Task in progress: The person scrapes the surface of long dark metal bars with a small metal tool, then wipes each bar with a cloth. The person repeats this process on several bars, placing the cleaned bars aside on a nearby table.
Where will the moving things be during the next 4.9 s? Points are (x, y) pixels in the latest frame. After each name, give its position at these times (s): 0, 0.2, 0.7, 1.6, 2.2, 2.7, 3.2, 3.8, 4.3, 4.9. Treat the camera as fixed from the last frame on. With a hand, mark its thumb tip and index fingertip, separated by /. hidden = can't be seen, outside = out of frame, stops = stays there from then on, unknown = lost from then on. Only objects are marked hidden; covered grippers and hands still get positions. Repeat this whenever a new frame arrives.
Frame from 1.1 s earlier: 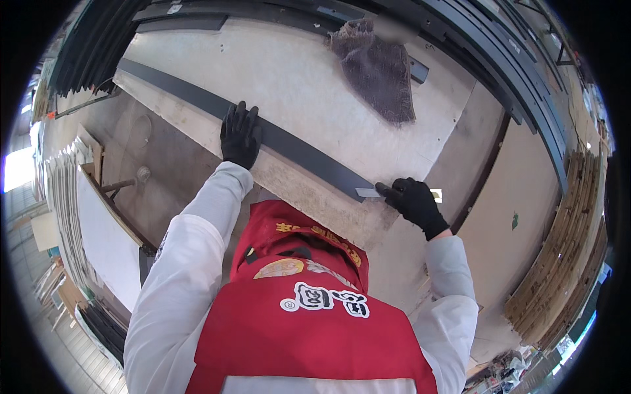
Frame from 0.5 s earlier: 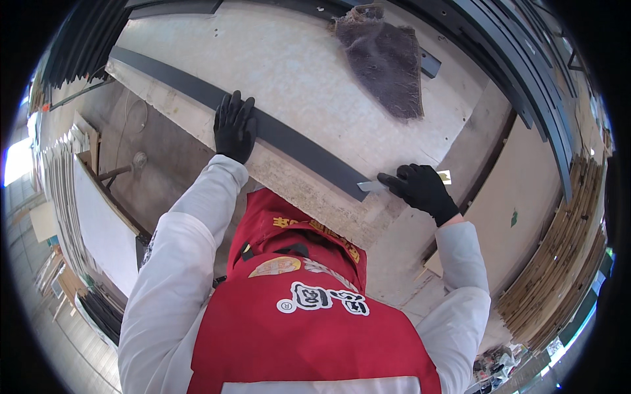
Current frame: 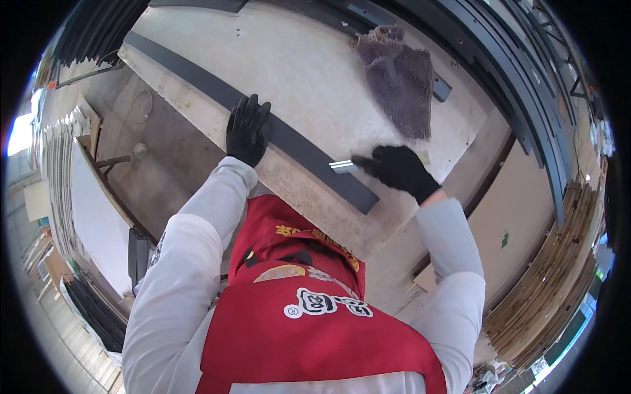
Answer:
long dark metal bar: (235, 101) (236, 101) (225, 95) (213, 82) (212, 78) (234, 94) (220, 86) (207, 78) (197, 72) (176, 78)
small metal scraper knife: (363, 164) (373, 180) (330, 136) (252, 82) (250, 80) (248, 88) (194, 55) (171, 44) (161, 25) (249, 82)
left hand: (265, 125)/(268, 104) (266, 125)/(268, 104) (269, 131)/(271, 107) (299, 163)/(296, 150) (287, 145)/(295, 109) (313, 178)/(327, 145) (295, 167)/(301, 133) unknown
right hand: (367, 167)/(362, 162) (378, 185)/(367, 176) (329, 142)/(327, 136) (258, 83)/(245, 80) (258, 82)/(243, 77) (256, 87)/(241, 84) (201, 52)/(192, 53) (174, 43)/(171, 43) (167, 27)/(162, 21) (246, 74)/(242, 82)

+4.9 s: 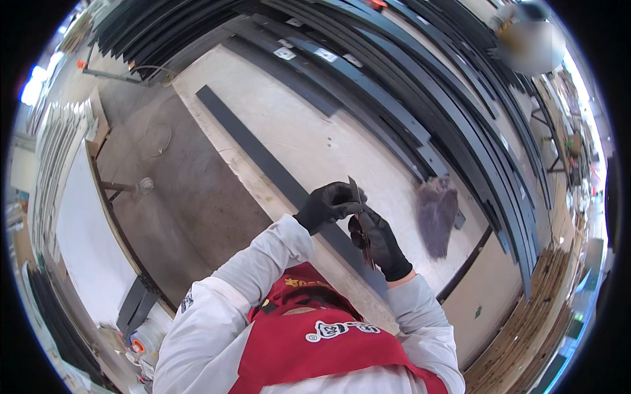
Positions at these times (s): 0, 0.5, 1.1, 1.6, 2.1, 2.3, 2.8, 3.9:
long dark metal bar: (281, 177) (310, 214) (314, 216) (316, 214) (316, 190) (320, 187) (320, 200) (325, 201)
small metal scraper knife: (360, 217) (410, 287) (413, 311) (414, 318) (421, 302) (421, 301) (413, 303) (411, 303)
left hand: (355, 211)/(357, 187) (164, 232)/(158, 236) (323, 257)/(325, 236) (342, 263)/(356, 241) (346, 218)/(347, 211) (339, 189)/(336, 169) (324, 202)/(320, 179) (335, 226)/(339, 202)
right hand: (363, 212)/(348, 210) (397, 300)/(411, 281) (401, 320)/(419, 308) (401, 320)/(411, 308) (413, 303)/(407, 310) (415, 300)/(411, 306) (406, 297)/(409, 297) (403, 296)/(407, 297)

